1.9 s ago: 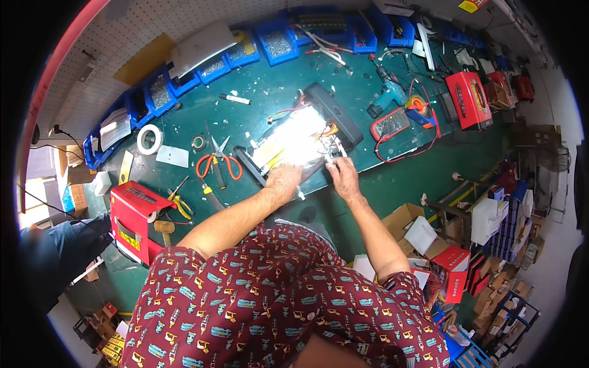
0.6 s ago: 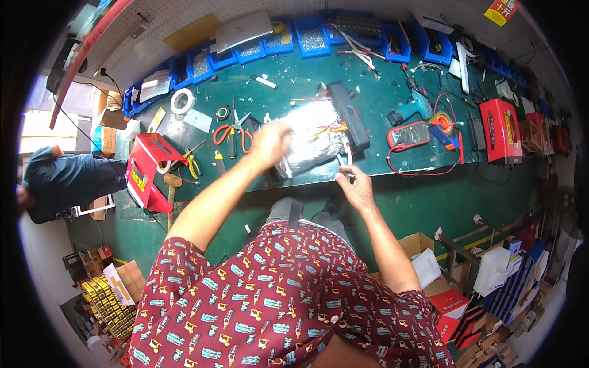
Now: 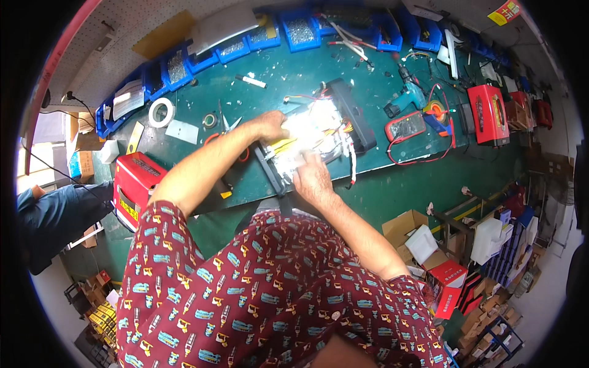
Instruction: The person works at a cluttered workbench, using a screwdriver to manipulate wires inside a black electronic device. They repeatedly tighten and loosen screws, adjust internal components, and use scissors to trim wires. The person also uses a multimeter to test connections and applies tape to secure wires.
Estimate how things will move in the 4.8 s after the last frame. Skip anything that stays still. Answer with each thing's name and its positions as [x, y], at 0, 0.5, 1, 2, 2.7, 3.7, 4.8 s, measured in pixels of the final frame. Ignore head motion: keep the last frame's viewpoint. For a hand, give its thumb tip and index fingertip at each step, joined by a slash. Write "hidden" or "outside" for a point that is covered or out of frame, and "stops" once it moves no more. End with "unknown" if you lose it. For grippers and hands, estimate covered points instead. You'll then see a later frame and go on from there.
black electronic device with silver-wrapped core: [311, 138] [310, 139] [309, 133] [308, 134] [300, 136] [308, 136] [302, 128]
yellow sheet with white label: [294, 140] [297, 124] [248, 113] [204, 91] stops
left hand: [289, 135]/[283, 130] [293, 117]/[290, 124] [238, 111]/[238, 118] [229, 107]/[231, 108] [227, 137]/[225, 135] [277, 164]/[259, 134] [258, 103]/[255, 99]
right hand: [299, 174]/[298, 157] [302, 173]/[299, 152] [302, 173]/[298, 154] [304, 171]/[301, 154] [323, 147]/[334, 121] [359, 141]/[373, 124] [279, 116]/[278, 118]

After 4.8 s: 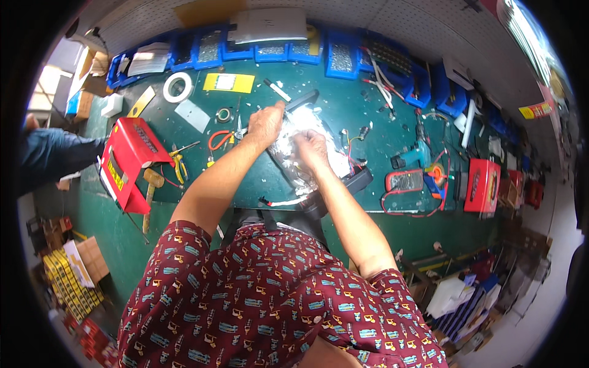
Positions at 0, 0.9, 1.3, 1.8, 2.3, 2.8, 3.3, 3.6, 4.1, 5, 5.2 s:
black electronic device with silver-wrapped core: [313, 155] [308, 155] [305, 157] [307, 157] [304, 155] [308, 155] [300, 155] [302, 148] [301, 148] [291, 144] [298, 144]
left hand: [278, 116]/[277, 111] [274, 113]/[273, 110] [274, 114]/[272, 111] [275, 113]/[271, 111] [275, 114]/[271, 110] [276, 114]/[271, 111] [264, 116]/[262, 112] [264, 112]/[261, 105] [264, 110]/[261, 102] [263, 107]/[260, 98] [270, 105]/[266, 99]
right hand: [295, 137]/[293, 137] [309, 143]/[307, 137] [308, 133]/[306, 133] [301, 130]/[299, 134] [333, 129]/[334, 111] [311, 142]/[309, 134] [279, 124]/[277, 128] [282, 121]/[278, 128] [290, 136]/[290, 139] [345, 215]/[343, 210] [335, 208]/[336, 201]

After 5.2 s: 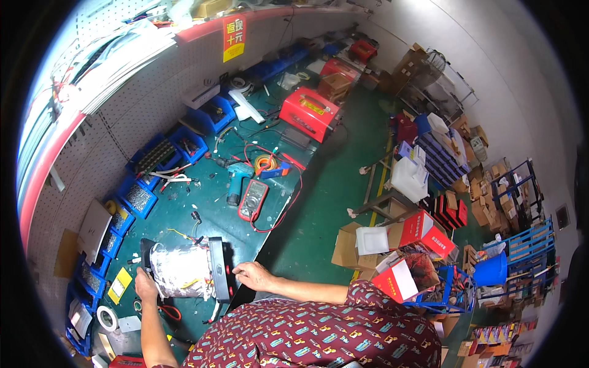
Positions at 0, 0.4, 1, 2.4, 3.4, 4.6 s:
black electronic device with silver-wrapped core: [185, 270] [185, 268] [186, 270] [182, 269] [172, 283] [186, 270]
left hand: [146, 273]/[141, 272] [148, 269]/[143, 266] [148, 268]/[145, 265] [145, 274]/[139, 271] [166, 303]/[173, 306] [181, 290]/[188, 293]
right hand: [237, 276]/[235, 271] [230, 284]/[231, 274] [233, 291]/[234, 280] [241, 283]/[234, 285] [256, 246]/[253, 250] [230, 272]/[224, 260]

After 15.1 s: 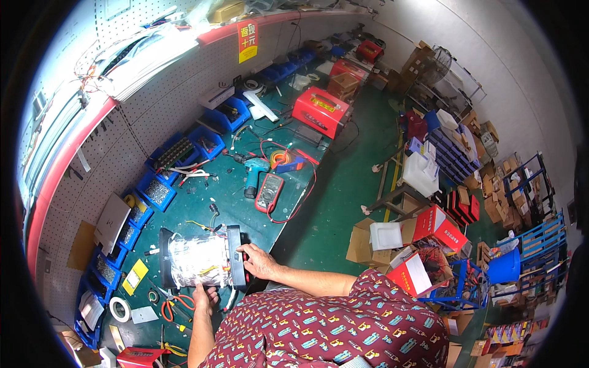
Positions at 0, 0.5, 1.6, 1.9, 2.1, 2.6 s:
left hand: [196, 280]/[207, 284] [195, 280]/[207, 285] [197, 280]/[211, 284] [197, 280]/[210, 283] [199, 285]/[207, 286] [201, 311]/[202, 312]
right hand: [247, 262]/[240, 250] [247, 263]/[240, 250] [249, 261]/[241, 249] [247, 256]/[241, 247] [245, 253]/[241, 248] [238, 260]/[234, 260]

